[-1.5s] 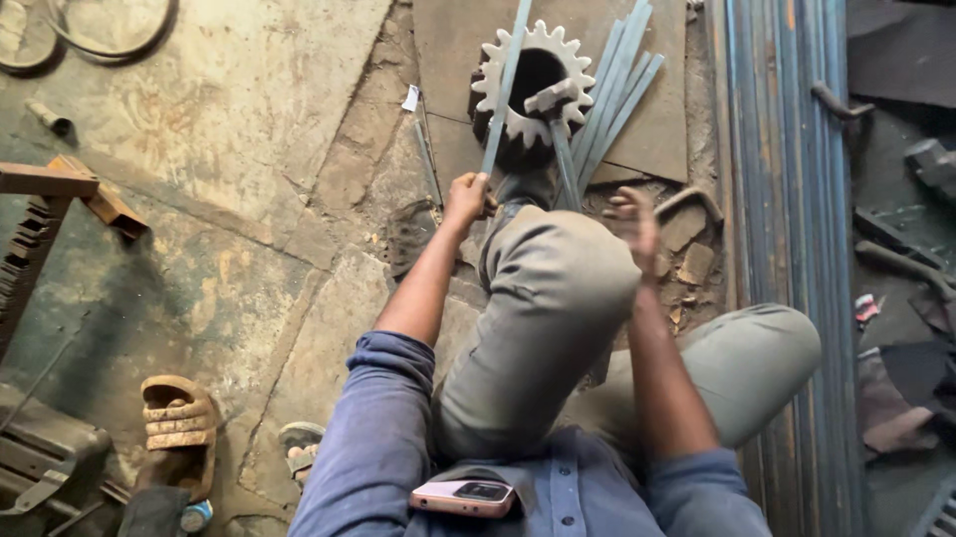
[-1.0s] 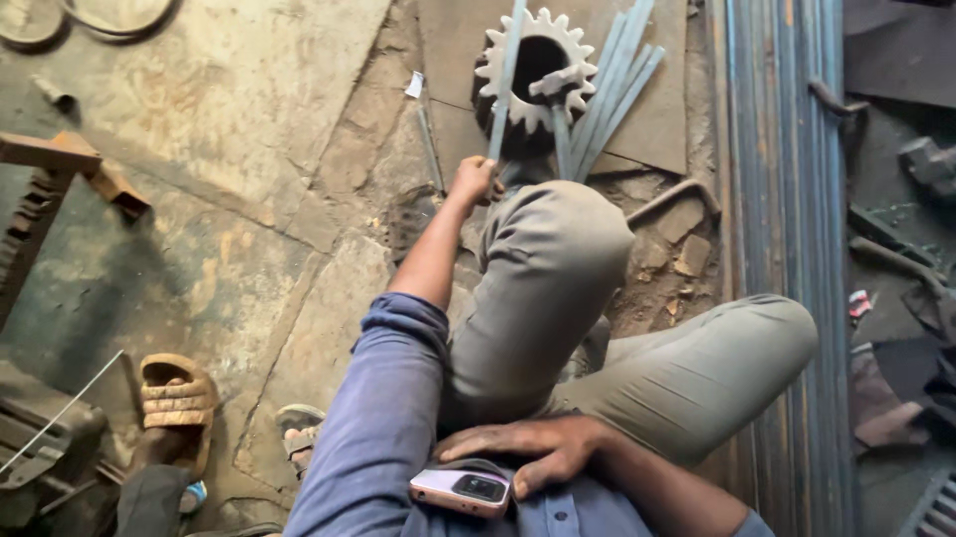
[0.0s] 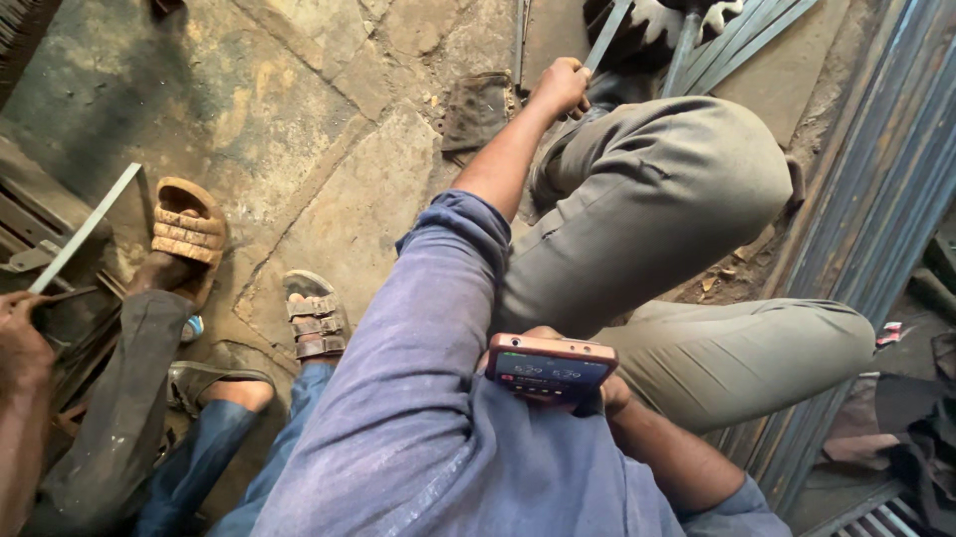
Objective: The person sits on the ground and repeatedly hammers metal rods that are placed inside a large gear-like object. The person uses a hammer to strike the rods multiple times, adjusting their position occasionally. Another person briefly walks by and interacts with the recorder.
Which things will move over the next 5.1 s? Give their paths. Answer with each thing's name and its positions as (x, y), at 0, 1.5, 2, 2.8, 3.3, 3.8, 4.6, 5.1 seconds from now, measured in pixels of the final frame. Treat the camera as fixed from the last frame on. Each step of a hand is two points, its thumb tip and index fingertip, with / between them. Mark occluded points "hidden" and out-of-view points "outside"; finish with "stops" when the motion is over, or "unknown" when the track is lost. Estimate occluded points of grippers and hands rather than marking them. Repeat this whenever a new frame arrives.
hammer with metal handle: (686, 37) (676, 86) (697, 56) outside outside (693, 93) (685, 112) (690, 82)
flat metal strip: (608, 33) outside outside outside outside outside outside outside
left hand: (586, 69)/(587, 81) outside (625, 38)/(623, 53) (598, 58)/(583, 91) (545, 132)/(530, 159) (592, 97)/(591, 103) outside outside
right hand: (600, 409)/(503, 349) (640, 154)/(648, 144) (671, 141)/(654, 157) (692, 73)/(682, 83) (743, 64)/(719, 67) (666, 168)/(648, 180) (666, 174)/(649, 185) (666, 179)/(650, 189)

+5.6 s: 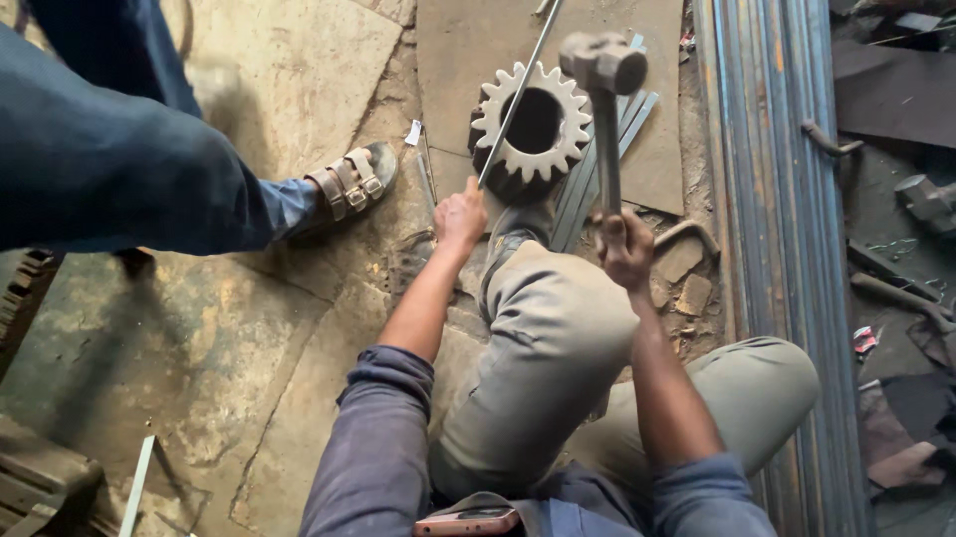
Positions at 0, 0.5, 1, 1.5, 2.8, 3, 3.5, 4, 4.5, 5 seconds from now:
hammer with metal handle: (605, 127) (571, 141) (613, 207) (625, 208) (654, 222) (663, 207) stops
flat metal strip: (517, 92) (537, 95) (429, 181) (429, 181) hidden hidden hidden hidden hidden hidden
left hand: (480, 192)/(473, 189) (487, 204)/(481, 200) (550, 229)/(546, 215) (529, 226)/(526, 217) (395, 261)/(394, 258) (403, 270)/(403, 271) (417, 236)/(420, 237) (388, 133)/(400, 124) (522, 240)/(511, 191) (332, 174)/(300, 126)
right hand: (613, 221)/(598, 228) (590, 209)/(579, 239) (612, 251)/(593, 279) (618, 247)/(599, 275) (708, 242)/(678, 228) (726, 232)/(681, 216) (760, 195)/(700, 199) (755, 204)/(701, 203) (750, 206)/(695, 205) (745, 209)/(694, 208)

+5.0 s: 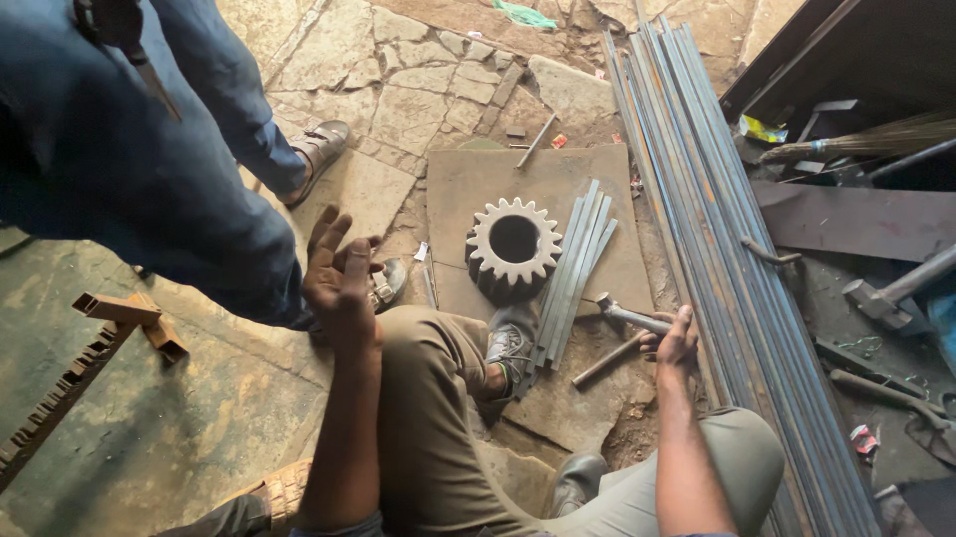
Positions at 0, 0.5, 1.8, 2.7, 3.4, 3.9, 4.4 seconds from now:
hammer with metal handle: (632, 316) (626, 314) (597, 335) (605, 314) (609, 311) stops
left hand: (361, 243)/(346, 217) (433, 263)/(431, 245) (443, 265)/(438, 244) (350, 263)/(292, 223) (116, 246)/(26, 241) (24, 247)/(35, 77) outside/(143, 115)
right hand: (692, 308)/(656, 315) (672, 306)/(634, 311) (607, 318)/(590, 327) (614, 303)/(599, 310) (605, 303)/(596, 311) (606, 305)/(605, 308) (609, 304)/(606, 309)

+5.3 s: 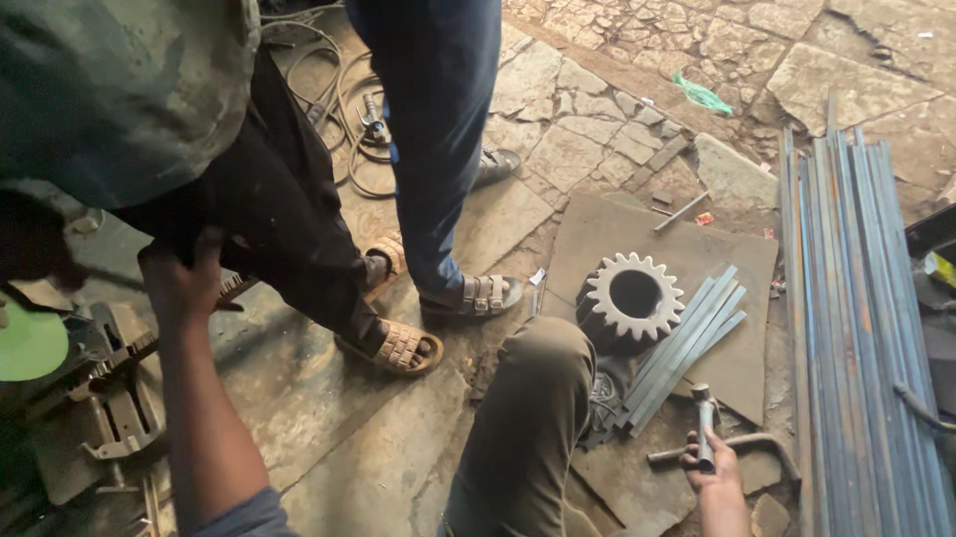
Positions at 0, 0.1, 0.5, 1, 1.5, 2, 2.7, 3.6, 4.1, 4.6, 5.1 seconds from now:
hammer with metal handle: (704, 425) (705, 430) (706, 423) (695, 431) (692, 376) (659, 393) (662, 394) (733, 451) (740, 437) (736, 440) (741, 434)
flat metal strip: hidden hidden hidden hidden hidden hidden hidden (662, 376) (662, 369) (715, 327) (703, 301)
left hand: (217, 230)/(206, 233) (217, 232)/(210, 251) (318, 341)/(354, 208) (703, 394)/(701, 340) (669, 357)/(666, 336) (659, 372)/(656, 354) (593, 316)/(605, 315) (614, 441)/(596, 421) (613, 442)/(600, 434) (677, 411)/(682, 412) (695, 315)/(714, 331)
right hand: (705, 420)/(696, 420) (706, 421)/(695, 422) (708, 419)/(695, 421) (689, 426)/(684, 432) (675, 439)/(668, 455) (652, 449)/(650, 474) (637, 466)/(643, 468) (736, 486)/(756, 464) (763, 456)/(760, 449) (754, 456)/(751, 448) (755, 453)/(753, 447)

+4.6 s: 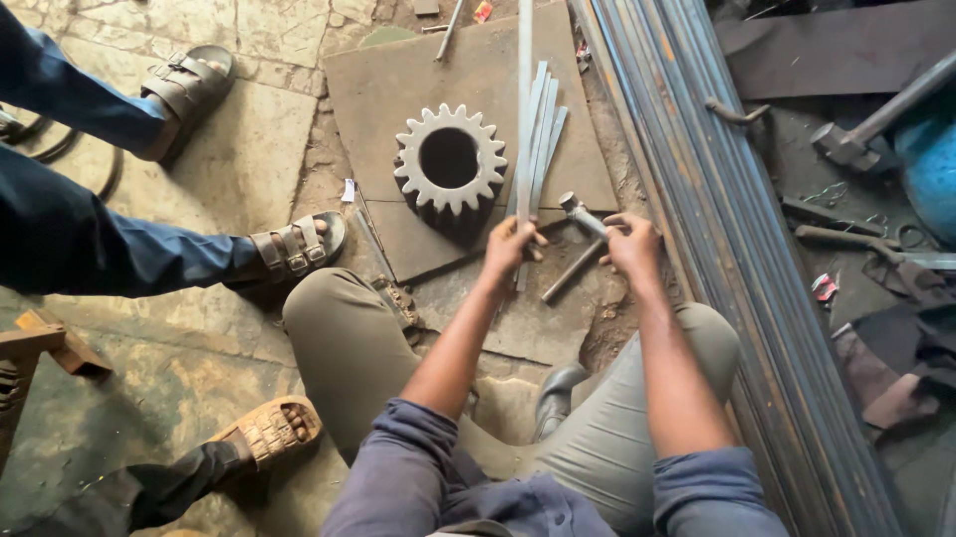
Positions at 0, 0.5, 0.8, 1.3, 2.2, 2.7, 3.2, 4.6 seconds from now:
flat metal strip: (524, 119) (496, 103) (497, 90) (485, 84) (462, 118) (346, 250) stops
left hand: (533, 227)/(538, 223) (496, 127)/(523, 129) (495, 114)/(524, 119) (490, 115)/(511, 126) (467, 183)/(467, 176) (492, 254)/(488, 238) (372, 327)/(373, 319) outside
right hand: (609, 227)/(605, 219) (608, 225)/(605, 219) (618, 221)/(612, 216) (619, 224)/(615, 219) (610, 225)/(609, 222) (590, 240)/(591, 233) (559, 228)/(567, 219) (587, 213)/(592, 207)

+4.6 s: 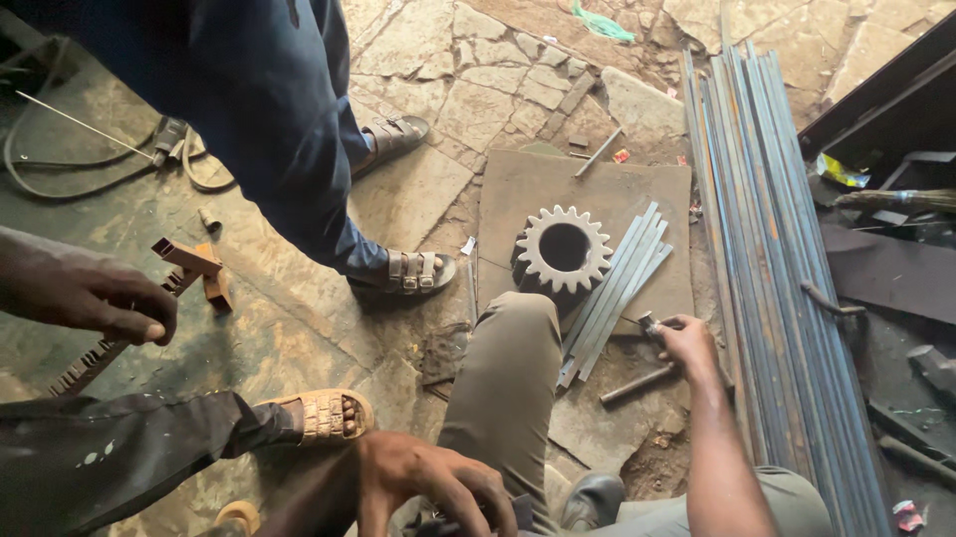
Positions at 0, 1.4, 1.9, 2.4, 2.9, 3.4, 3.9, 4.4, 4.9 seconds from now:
hammer with metal handle: (657, 331) (654, 305) (662, 298) (644, 285) (647, 285) (646, 289) (653, 301) (667, 317) (672, 333)
left hand: outside outside (161, 316)/(108, 313) (118, 310)/(143, 310) (107, 322)/(141, 312) (119, 336)/(157, 319) (193, 327)/(236, 306) (410, 367)/(407, 369) outside
right hand: (657, 327)/(661, 326) (665, 293)/(668, 289) (678, 290)/(678, 289) (665, 262)/(659, 279) (673, 257)/(666, 270) (676, 270)/(670, 276) (697, 282)/(675, 290) (724, 306)/(696, 307) (729, 315)/(696, 313)

